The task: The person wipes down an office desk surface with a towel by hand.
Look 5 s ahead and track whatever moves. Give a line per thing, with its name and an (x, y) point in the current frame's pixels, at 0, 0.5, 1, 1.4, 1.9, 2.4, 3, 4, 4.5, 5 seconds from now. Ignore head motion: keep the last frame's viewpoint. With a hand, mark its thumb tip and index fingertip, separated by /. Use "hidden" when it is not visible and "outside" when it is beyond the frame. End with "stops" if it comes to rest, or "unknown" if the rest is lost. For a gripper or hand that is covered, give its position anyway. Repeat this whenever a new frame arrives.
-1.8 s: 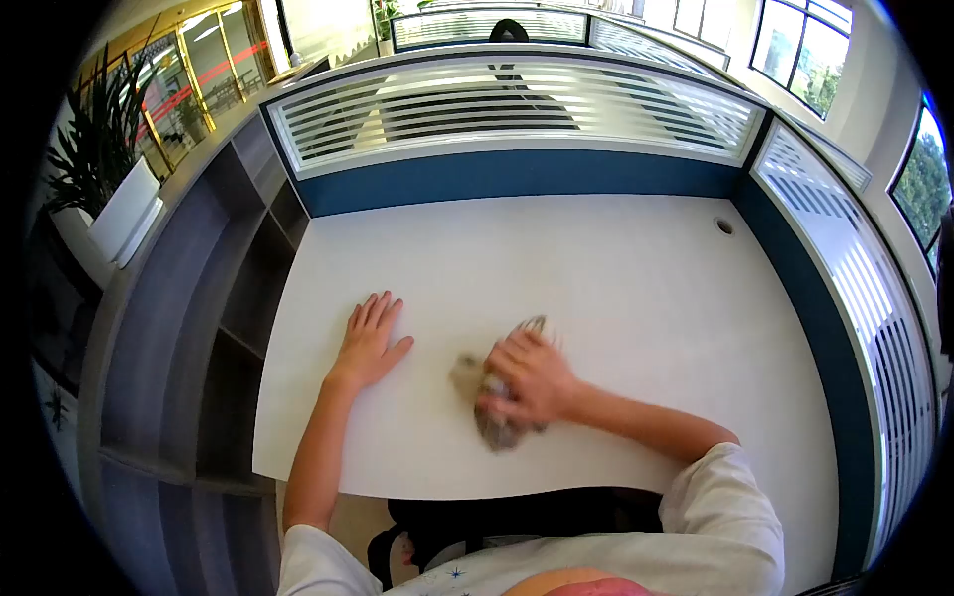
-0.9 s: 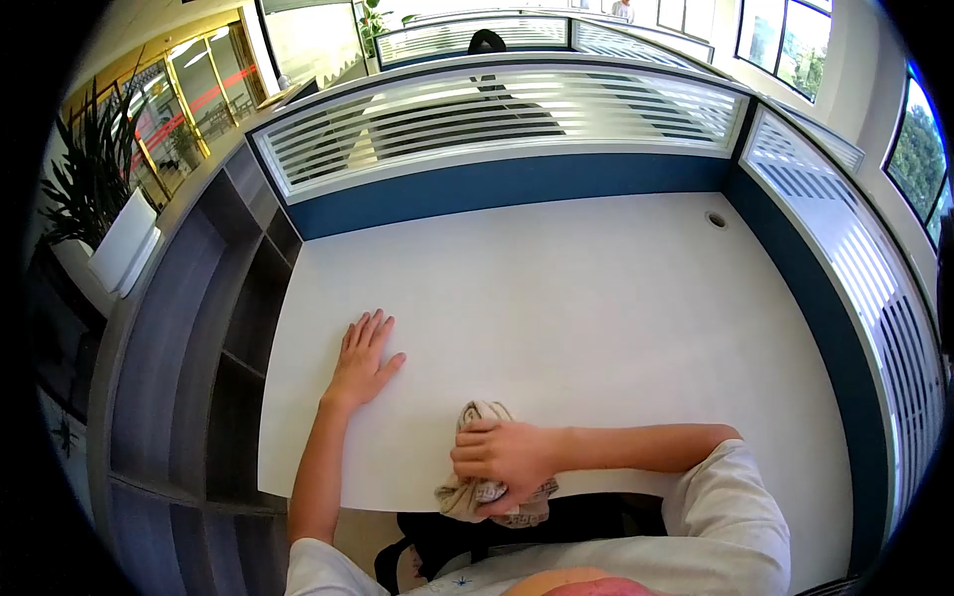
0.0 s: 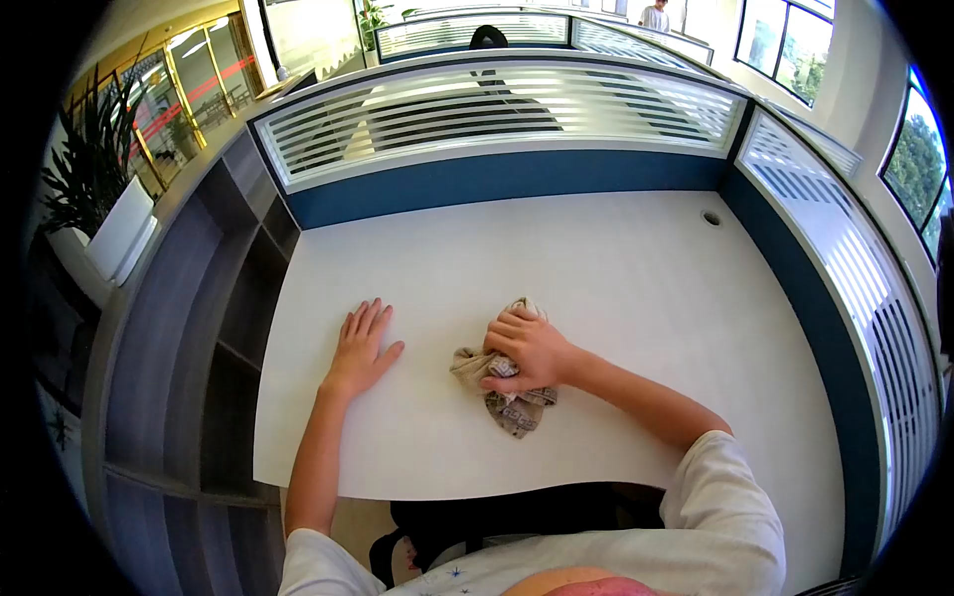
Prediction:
crumpled beige towel: (507, 371) (500, 400) (492, 433) (497, 377) (498, 366) (507, 356) (502, 386) (480, 448) (483, 429) (497, 371)
right hand: (486, 383)/(497, 350) (480, 420)/(486, 386) (472, 464)/(470, 429) (472, 398)/(480, 364) (476, 368)/(492, 342) (482, 364)/(501, 338) (480, 398)/(489, 368) (458, 473)/(454, 436) (456, 454)/(464, 426) (480, 404)/(477, 355)

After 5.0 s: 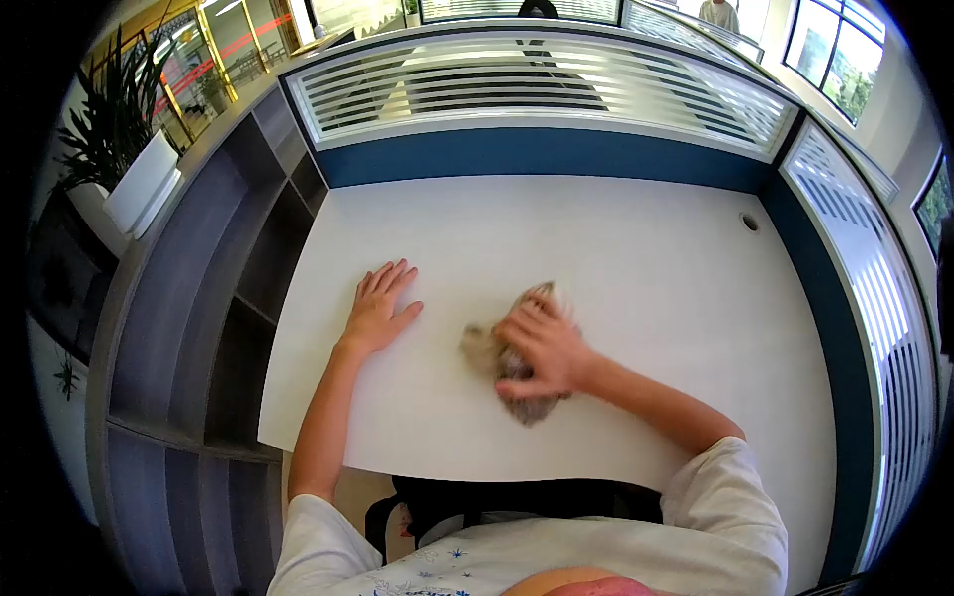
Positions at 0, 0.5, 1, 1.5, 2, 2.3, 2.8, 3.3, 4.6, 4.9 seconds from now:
crumpled beige towel: (522, 355) (528, 305) (501, 345) (470, 377) (498, 345) (451, 294) (492, 321) (479, 315) stops
left hand: (416, 306)/(413, 270) (417, 307)/(412, 272) (416, 309)/(411, 275) (450, 328)/(475, 312) (492, 393)/(507, 338) (433, 329)/(433, 292) (466, 355)/(469, 349) (457, 340)/(435, 268) (478, 362)/(487, 348) (475, 369)/(478, 348)
right hand: (499, 388)/(503, 336) (511, 325)/(523, 271) (503, 366)/(498, 306) (505, 392)/(479, 343) (508, 358)/(510, 302) (559, 290)/(566, 254) (567, 279)/(565, 258) (565, 283)/(564, 263) (560, 288)/(559, 272) (557, 288)/(558, 270)

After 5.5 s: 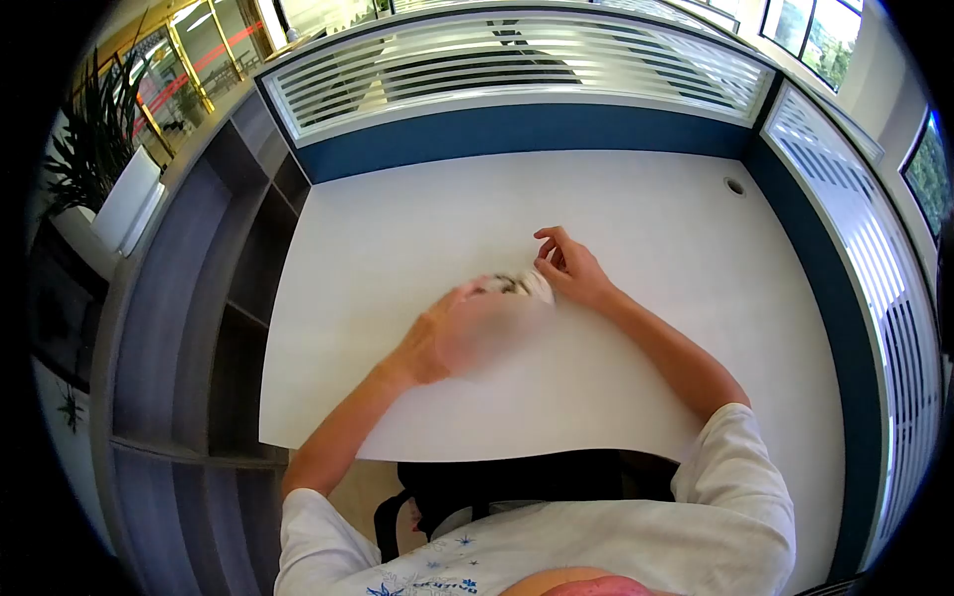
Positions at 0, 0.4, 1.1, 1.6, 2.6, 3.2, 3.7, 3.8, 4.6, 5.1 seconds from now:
crumpled beige towel: (504, 308) (493, 307) (479, 299) (461, 293) (481, 298) (408, 254) (497, 312) (488, 303) (494, 309) (431, 266)
left hand: (485, 351)/(499, 303) (480, 338)/(482, 310) (466, 327)/(463, 293) (453, 319)/(446, 284) (466, 336)/(470, 306) (399, 283)/(401, 251) (475, 342)/(488, 311) (461, 335)/(473, 302) (464, 342)/(480, 308) (408, 303)/(418, 268)
right hand: (540, 261)/(540, 240) (542, 265)/(541, 242) (540, 260)/(540, 239) (538, 263)/(537, 246) (537, 265)/(536, 248) (538, 265)/(536, 248) (538, 264)/(536, 250) (538, 266)/(536, 251) (538, 265)/(534, 260) (538, 267)/(535, 262)

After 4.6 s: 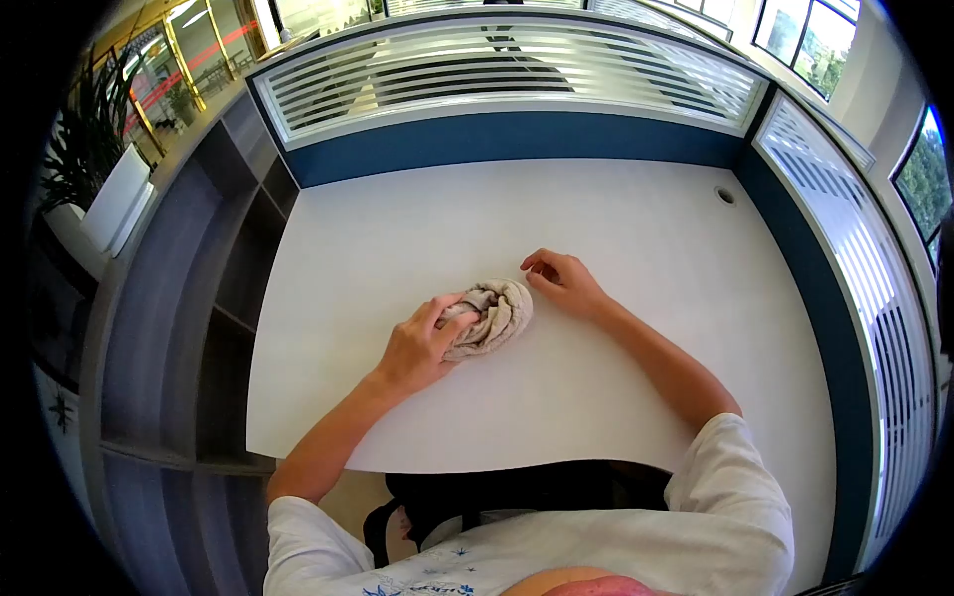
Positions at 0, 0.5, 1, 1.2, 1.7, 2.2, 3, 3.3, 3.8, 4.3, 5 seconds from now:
crumpled beige towel: (486, 319) (422, 274) (486, 327) (483, 323) (392, 263) (477, 315) (397, 267) (463, 303) (369, 253) (465, 301) (482, 306)
left hand: (456, 352)/(473, 318) (398, 312)/(409, 276) (457, 355)/(474, 324) (452, 356)/(470, 325) (382, 297)/(386, 260) (448, 354)/(465, 313) (388, 305)/(389, 266) (441, 334)/(454, 303) (366, 284)/(359, 251) (441, 329)/(454, 299) (454, 338)/(472, 303)

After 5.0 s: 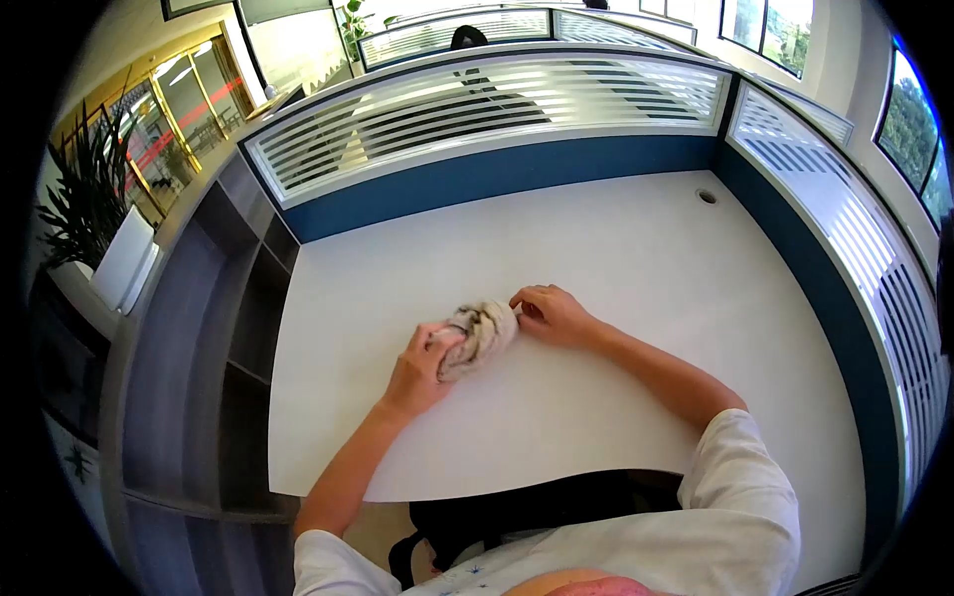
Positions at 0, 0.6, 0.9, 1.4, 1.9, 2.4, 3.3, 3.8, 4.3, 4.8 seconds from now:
crumpled beige towel: (477, 338) (475, 346) (452, 333) (485, 338) (393, 309) (407, 310) (365, 300) (468, 335) (466, 336) (427, 318)
left hand: (455, 371)/(466, 337) (458, 382)/(460, 343) (436, 367)/(439, 328) (463, 372)/(478, 345) (403, 346)/(392, 311) (405, 340)/(395, 310) (358, 321)/(362, 302) (459, 371)/(455, 336) (453, 375)/(451, 334) (425, 346)/(420, 317)

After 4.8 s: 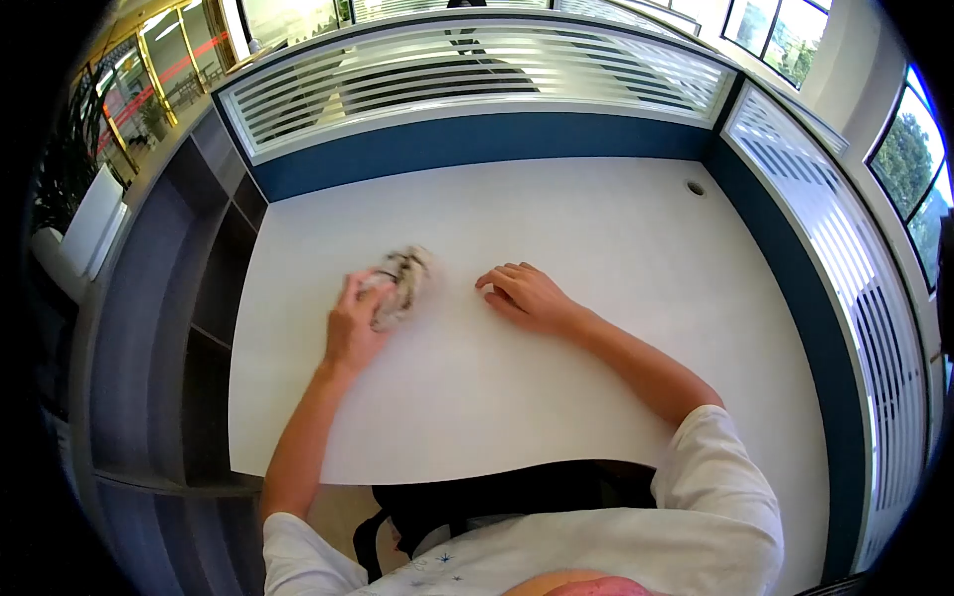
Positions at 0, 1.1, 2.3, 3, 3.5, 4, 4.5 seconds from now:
crumpled beige towel: (396, 288) (464, 321) (382, 284) (389, 285) (448, 311) (419, 293) (447, 319)
left hand: (393, 318)/(389, 287) (444, 355)/(451, 332) (379, 324)/(379, 294) (377, 319)/(390, 298) (434, 355)/(439, 321) (391, 323)/(407, 299) (427, 356)/(436, 323)

